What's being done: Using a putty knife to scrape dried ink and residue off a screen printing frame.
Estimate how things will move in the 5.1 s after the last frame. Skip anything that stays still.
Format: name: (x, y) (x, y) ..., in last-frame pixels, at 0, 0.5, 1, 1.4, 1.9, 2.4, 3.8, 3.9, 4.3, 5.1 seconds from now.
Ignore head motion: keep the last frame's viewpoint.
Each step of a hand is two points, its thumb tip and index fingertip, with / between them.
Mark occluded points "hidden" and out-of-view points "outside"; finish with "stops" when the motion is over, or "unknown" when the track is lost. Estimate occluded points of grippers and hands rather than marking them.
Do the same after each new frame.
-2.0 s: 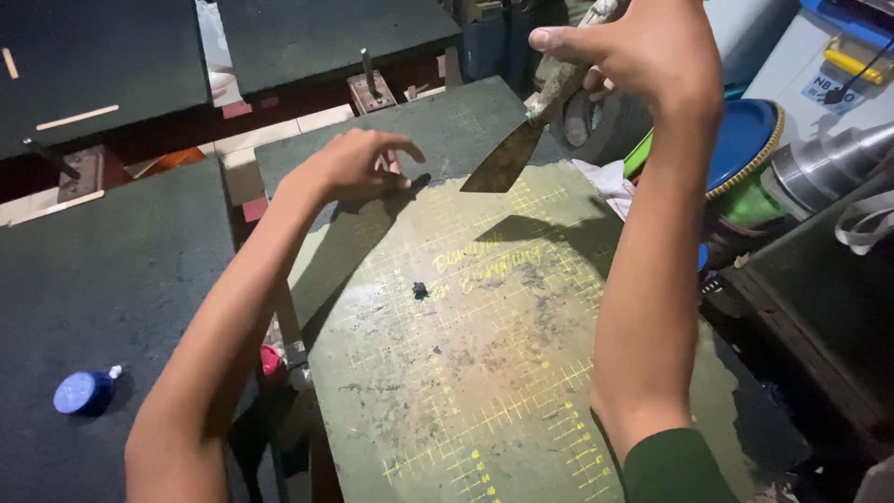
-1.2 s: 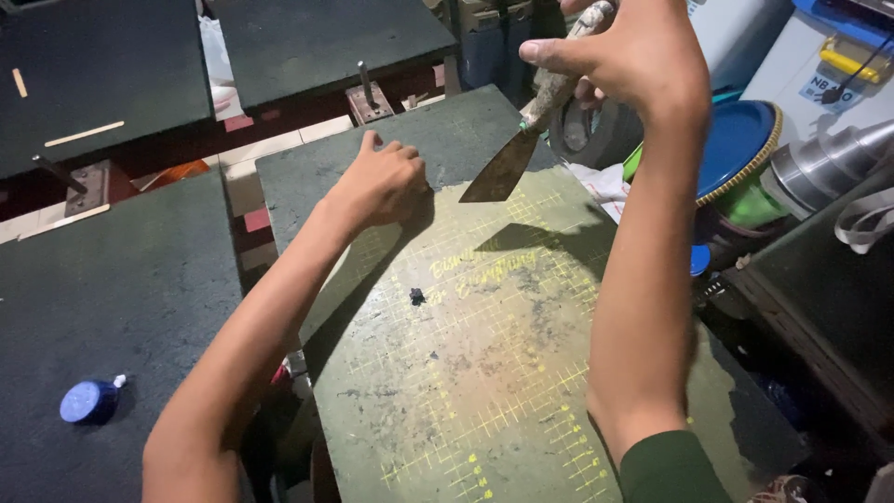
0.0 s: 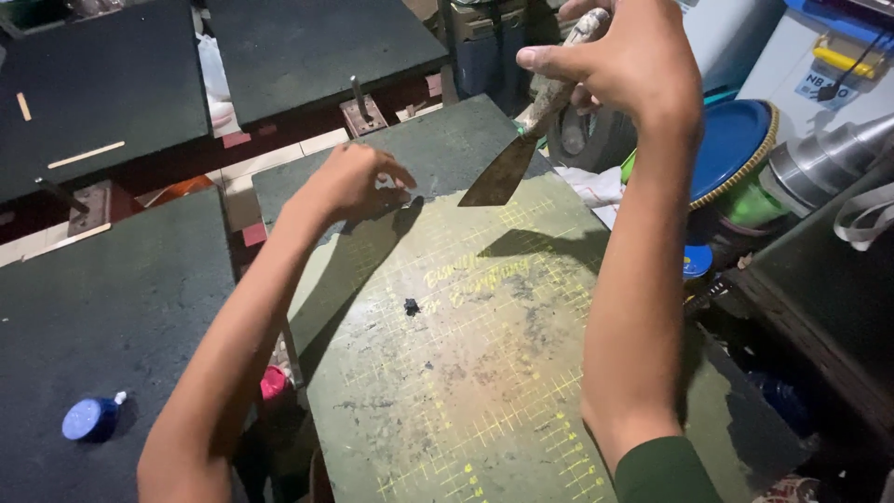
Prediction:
putty knife with paint-crusted handle: (527, 133) (532, 135) (527, 137) (535, 134) (519, 134) (511, 139) (497, 145) (496, 147) (432, 157) (427, 262)
left hand: (408, 198)/(416, 187) (412, 189)/(404, 201) (426, 201)/(422, 189) (427, 151)/(422, 150) (352, 197)/(359, 175) (315, 177)/(299, 172) (402, 315)/(414, 305) (398, 330)/(413, 305) (391, 346)/(412, 305) (335, 290)/(329, 262)
right hand: (527, 56)/(572, 25) (527, 59)/(576, 32) (526, 57)/(572, 27) (535, 57)/(583, 28) (504, 68)/(542, 28) (494, 75)/(527, 37) (483, 80)/(532, 67) (485, 82)/(531, 61) (397, 114)/(422, 58) (440, 288)/(441, 250)

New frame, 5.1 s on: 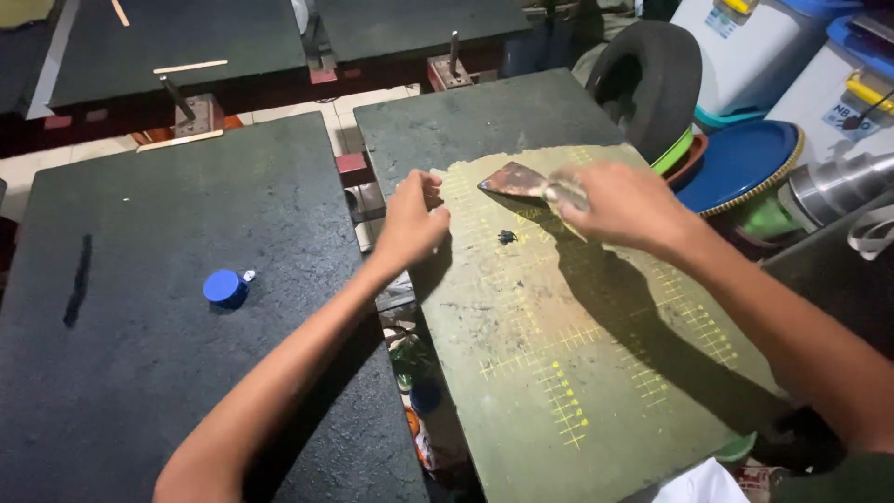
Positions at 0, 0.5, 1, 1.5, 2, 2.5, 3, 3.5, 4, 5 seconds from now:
putty knife with paint-crusted handle: (545, 189) (496, 178) (484, 168) (476, 169) (474, 168) (472, 165) (462, 170) (470, 182) (456, 176) (454, 178)
left hand: (440, 212)/(437, 187) (424, 176)/(439, 163) (423, 175)/(438, 170) (422, 173)/(438, 166) (422, 172)/(437, 166) (421, 173)/(437, 163) (412, 171)/(426, 152) (411, 172)/(425, 150) (408, 167)/(421, 151) (405, 168)/(417, 156)
right hand: (558, 210)/(555, 182) (504, 206)/(500, 202) (499, 195)/(515, 204) (501, 181)/(506, 205) (499, 182)/(510, 209) (492, 191)/(506, 202) (487, 190)/(500, 197) (486, 193)/(495, 201) (472, 191)/(482, 201) (458, 185)/(471, 192)

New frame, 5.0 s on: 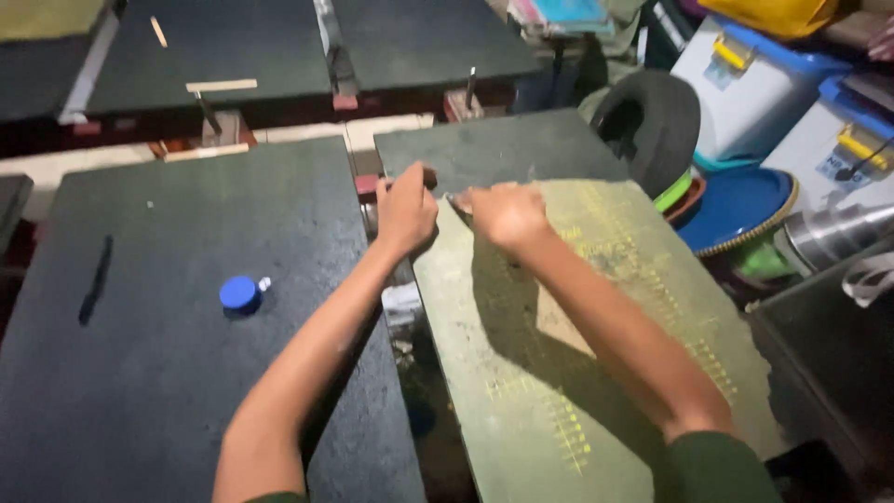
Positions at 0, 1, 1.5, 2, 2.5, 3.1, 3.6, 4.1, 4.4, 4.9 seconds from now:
putty knife with paint-crusted handle: (468, 204) (467, 203) (468, 206) (468, 196) (477, 187) (496, 178) (470, 195) (479, 203) (474, 202) (475, 188)
left hand: (421, 191)/(433, 181) (420, 194)/(430, 172) (418, 191)/(429, 168) (456, 204)/(456, 206) (464, 198)/(469, 192) (410, 167)/(429, 160) (397, 160)/(411, 158) (400, 160)/(413, 161) stops
right hand: (471, 210)/(482, 218) (480, 220)/(491, 221) (479, 228)/(482, 229) (450, 200)/(466, 182) (460, 204)/(475, 171) (469, 150)/(482, 196) (481, 176)/(485, 224) (487, 176)/(488, 220) (478, 176)/(483, 225) (483, 168)/(491, 214)

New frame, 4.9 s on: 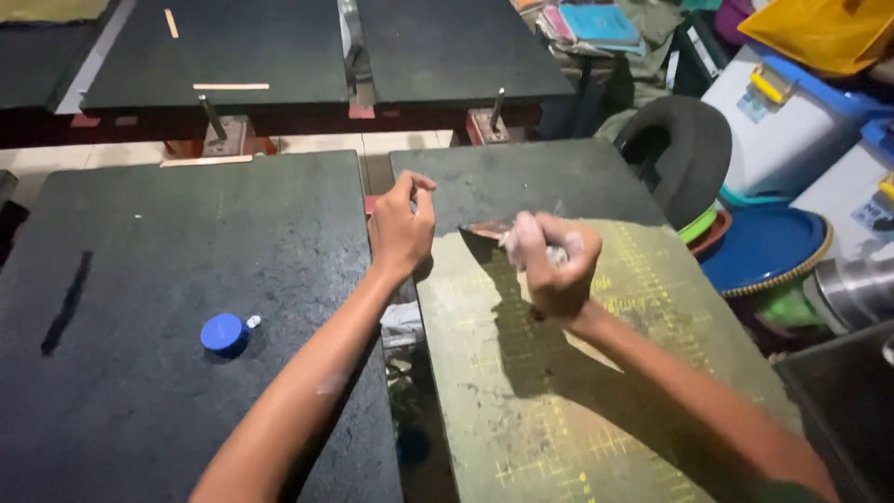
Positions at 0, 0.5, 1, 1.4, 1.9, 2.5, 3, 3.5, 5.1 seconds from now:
putty knife with paint-crusted handle: (506, 236) (505, 232) (499, 229) (533, 239) (503, 244) (516, 226) (505, 234) (506, 228) (812, 223)
left hand: (422, 188)/(434, 187) (422, 190)/(434, 188) (424, 191)/(435, 190) (425, 192)/(435, 191) (423, 193)/(435, 192) (426, 196)/(435, 195) (426, 195)/(435, 194) (429, 196)/(436, 195) (465, 239)/(452, 235)
right hand: (517, 214)/(522, 269) (518, 218)/(523, 269) (510, 219)/(511, 274) (544, 191)/(542, 254) (513, 222)/(522, 282) (532, 181)/(539, 244) (518, 204)/(523, 266) (520, 194)/(524, 251) (819, 281)/(806, 283)

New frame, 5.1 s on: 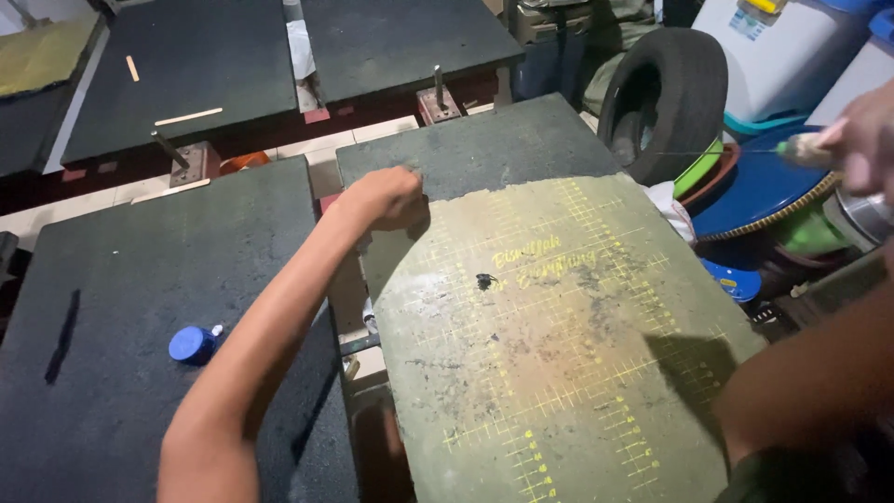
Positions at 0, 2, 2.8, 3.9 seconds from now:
putty knife with paint-crusted handle: (782, 149) (773, 171) hidden (735, 195)
left hand: (418, 225)/(407, 223) (421, 195)/(408, 201) (426, 199)/(420, 199) (413, 192)/(403, 195)
right hand: (799, 209)/(786, 214) (801, 222)/(798, 230) unknown

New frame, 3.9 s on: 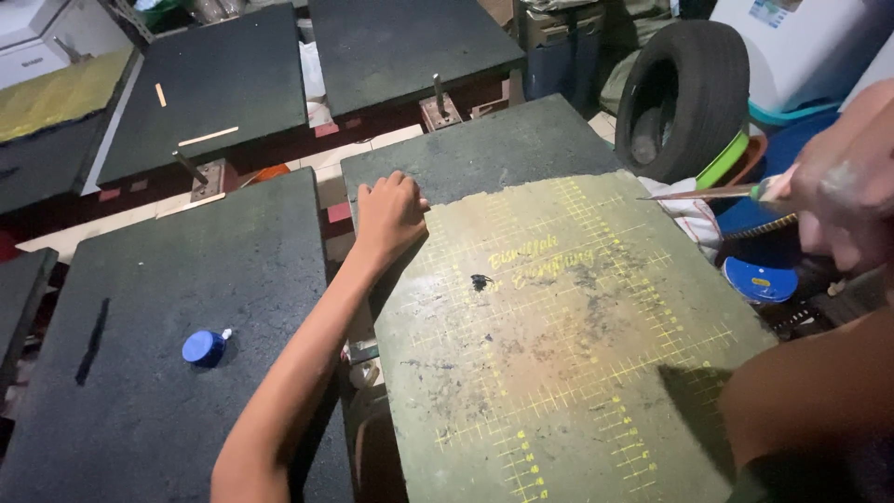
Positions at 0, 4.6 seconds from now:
putty knife with paint-crusted handle: (757, 191) (787, 220)
left hand: (419, 202)/(410, 205) (402, 195)/(391, 170)
right hand: (782, 166)/(790, 193) (819, 228)/(827, 255)

